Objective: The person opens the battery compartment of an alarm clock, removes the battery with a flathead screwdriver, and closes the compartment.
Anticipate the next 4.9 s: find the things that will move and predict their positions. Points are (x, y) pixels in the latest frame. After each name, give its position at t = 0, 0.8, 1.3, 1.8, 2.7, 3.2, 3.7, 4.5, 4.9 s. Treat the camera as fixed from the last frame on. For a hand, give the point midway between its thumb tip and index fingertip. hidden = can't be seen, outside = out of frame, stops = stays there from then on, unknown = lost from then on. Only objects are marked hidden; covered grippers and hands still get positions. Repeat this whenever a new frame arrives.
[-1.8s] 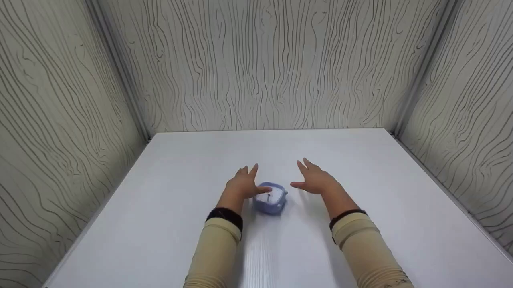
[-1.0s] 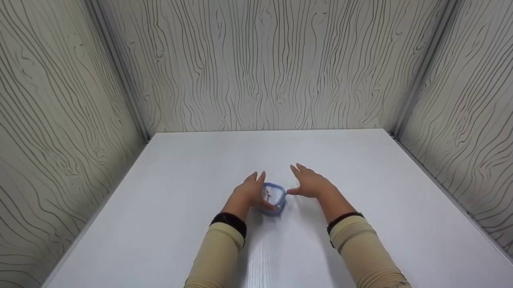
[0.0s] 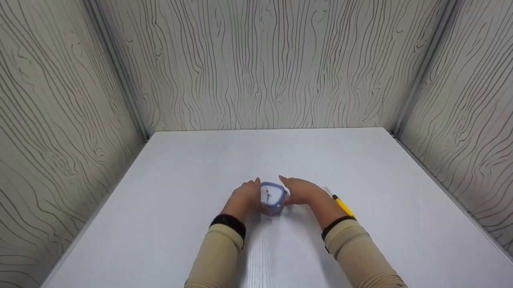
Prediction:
blue alarm clock: (272, 198) (271, 197) (270, 197) (271, 196) (278, 186) (279, 184) stops
right hand: (283, 196) (282, 203) (280, 204) (282, 203) (292, 192) (294, 190) (292, 192) (290, 183) (292, 176)

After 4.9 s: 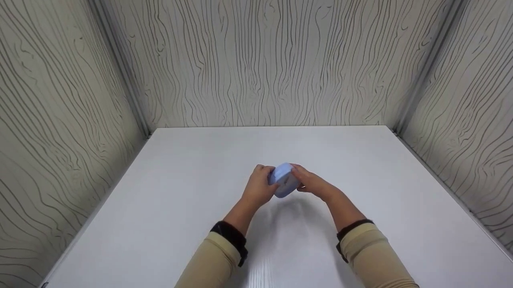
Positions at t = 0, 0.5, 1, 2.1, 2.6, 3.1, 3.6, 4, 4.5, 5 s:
blue alarm clock: (285, 180) (290, 182) (289, 180) (284, 180) (284, 186) (285, 192) (284, 198) (284, 202) stops
blue battery cover: hidden hidden hidden hidden (283, 176) (284, 182) (282, 189) (282, 192) stops
left hand: (283, 183) (289, 187) (288, 186) (286, 183) (286, 190) (284, 197) (283, 204) (283, 207) stops
right hand: (294, 174) (296, 182) (297, 183) (294, 186) (293, 193) (296, 199) (295, 206) (294, 209) stops

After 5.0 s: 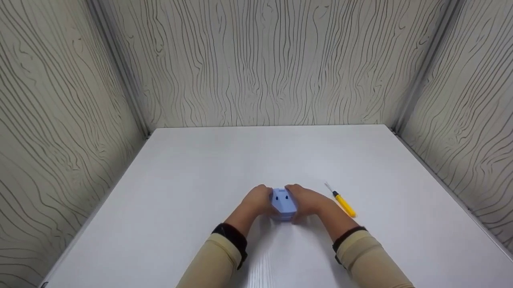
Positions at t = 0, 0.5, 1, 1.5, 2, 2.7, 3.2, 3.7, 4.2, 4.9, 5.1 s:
right hand: (294, 210) (291, 208) (290, 206) (289, 209) (290, 210) (290, 209) (289, 208) (290, 199) stops

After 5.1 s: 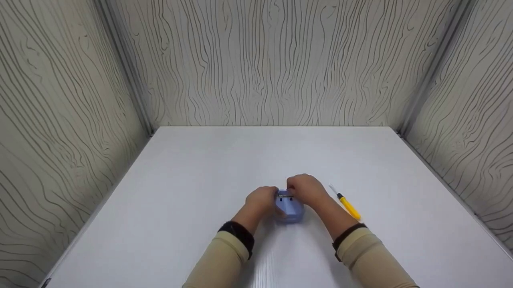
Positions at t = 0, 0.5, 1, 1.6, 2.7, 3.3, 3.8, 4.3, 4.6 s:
blue battery cover: (285, 193) (293, 190) (305, 189) (309, 193) (311, 205) stops
right hand: (295, 198) (302, 194) (314, 194) (319, 197) (320, 208) (320, 206) (326, 199) (338, 195) (343, 198)

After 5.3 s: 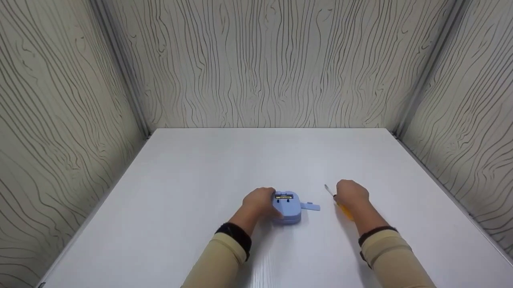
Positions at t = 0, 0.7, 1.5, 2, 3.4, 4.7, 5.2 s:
yellow-handled flathead screwdriver: (341, 203) (339, 201) (327, 193) (311, 187) (281, 182) (260, 181) (260, 186)
left hand: (284, 211) (284, 211) (284, 212) (282, 202) (288, 196) (268, 190) (266, 197)
right hand: (344, 206) (346, 206) (330, 200) (313, 194) (290, 188) (294, 212) (294, 212)

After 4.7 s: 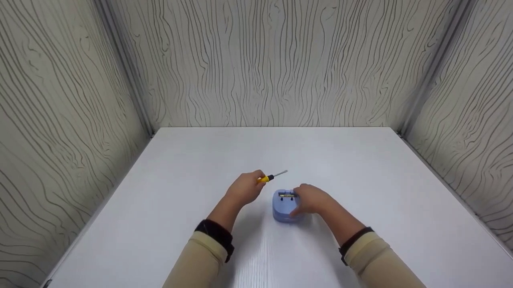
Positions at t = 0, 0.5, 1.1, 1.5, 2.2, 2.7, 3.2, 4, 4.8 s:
yellow-handled flathead screwdriver: (264, 180) (263, 186) (267, 186) (271, 189) (277, 191) (275, 190) (269, 186) (258, 192) (255, 196)
left hand: (272, 189) (270, 196) (273, 199) (274, 196) (282, 194) (280, 191) (274, 195) (263, 202) (262, 206)

